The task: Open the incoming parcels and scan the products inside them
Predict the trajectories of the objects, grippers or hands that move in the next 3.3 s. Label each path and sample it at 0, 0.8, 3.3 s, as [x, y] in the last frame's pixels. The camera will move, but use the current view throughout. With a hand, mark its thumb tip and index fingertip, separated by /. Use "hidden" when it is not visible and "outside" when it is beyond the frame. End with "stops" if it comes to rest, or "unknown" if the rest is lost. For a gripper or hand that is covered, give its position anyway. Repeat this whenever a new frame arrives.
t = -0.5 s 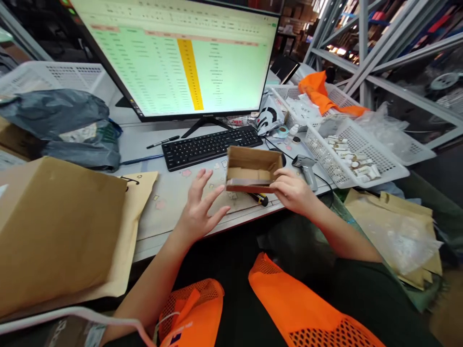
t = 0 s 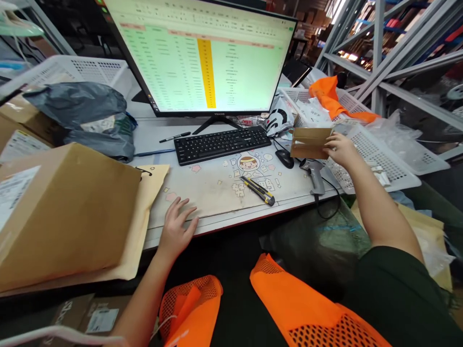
taped cardboard parcel: [67, 214] [67, 214] [198, 176]
left hand: [196, 217]/[196, 210] [195, 216]/[197, 214] [171, 186]/[170, 171]

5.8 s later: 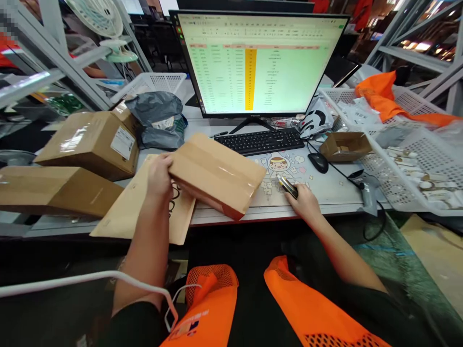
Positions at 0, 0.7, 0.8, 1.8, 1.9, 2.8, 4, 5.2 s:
taped cardboard parcel: [217, 174] [255, 176] [255, 174] [240, 181] [219, 182] hidden [228, 174] [236, 180]
yellow and black utility knife: [288, 187] [296, 215] [297, 213] [341, 194] [330, 193] [291, 215] [325, 156] [292, 188]
left hand: [172, 159]/[180, 158] [268, 208]/[266, 191] [268, 206]/[266, 194] [225, 217]/[227, 209] [195, 217]/[196, 206] unknown
right hand: [288, 193]/[292, 188] [292, 222]/[282, 201] [293, 219]/[284, 200] [336, 195]/[335, 184] [322, 196]/[318, 187] [284, 218]/[276, 204] [312, 160]/[311, 152] [289, 192]/[283, 180]

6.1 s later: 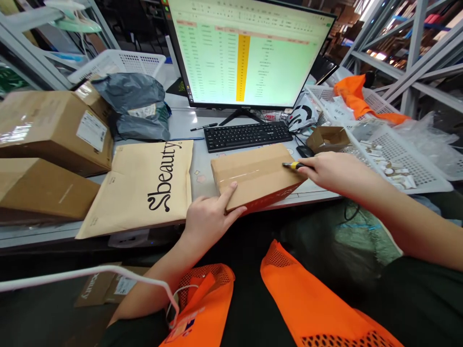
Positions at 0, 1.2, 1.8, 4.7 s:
taped cardboard parcel: [257, 177] [237, 164] [233, 164] [212, 166]
yellow and black utility knife: [297, 167] [308, 180] hidden hidden
left hand: [245, 207]/[234, 185] [250, 190]/[250, 178] [266, 182]/[263, 172] [170, 177]/[151, 163]
right hand: [303, 167]/[305, 165] [263, 186]/[255, 171] [259, 176]/[257, 162] [250, 191]/[240, 186]

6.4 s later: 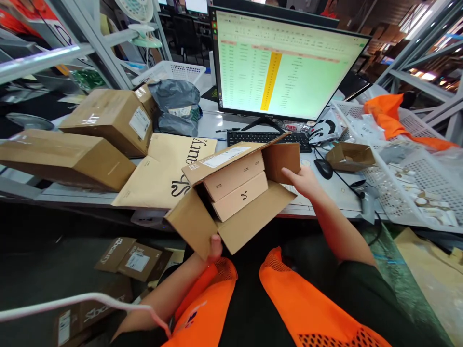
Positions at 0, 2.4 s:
taped cardboard parcel: [233, 190] [218, 162]
left hand: [229, 243]/[237, 230] [176, 194]/[180, 155]
right hand: [282, 168]/[282, 173] [256, 168]/[246, 158]

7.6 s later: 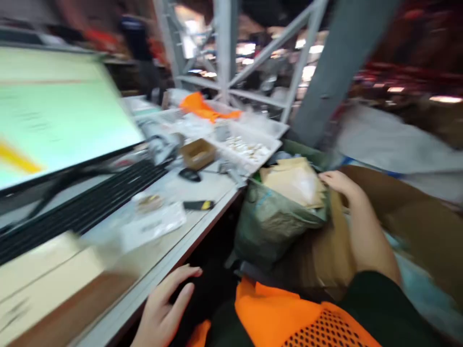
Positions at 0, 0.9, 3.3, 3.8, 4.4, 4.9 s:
grey barcode scanner: [231, 173] [232, 174] [214, 192] [212, 207] [225, 208] [208, 202]
cream product box: [51, 308] [67, 333] [147, 300] stops
cream product box: [35, 265] [35, 265] outside outside stops
flat white sachet: [153, 226] [153, 226] [153, 226] [153, 226] [158, 231] [65, 241]
left hand: [189, 285]/[200, 275] outside outside [96, 251]/[102, 249] [139, 240]/[137, 234] [54, 232]/[71, 239]
right hand: [322, 177]/[321, 183] [231, 179]/[236, 174] [215, 204]/[221, 203] [212, 220]/[221, 219] [224, 222]/[223, 215] [202, 219]/[202, 210]

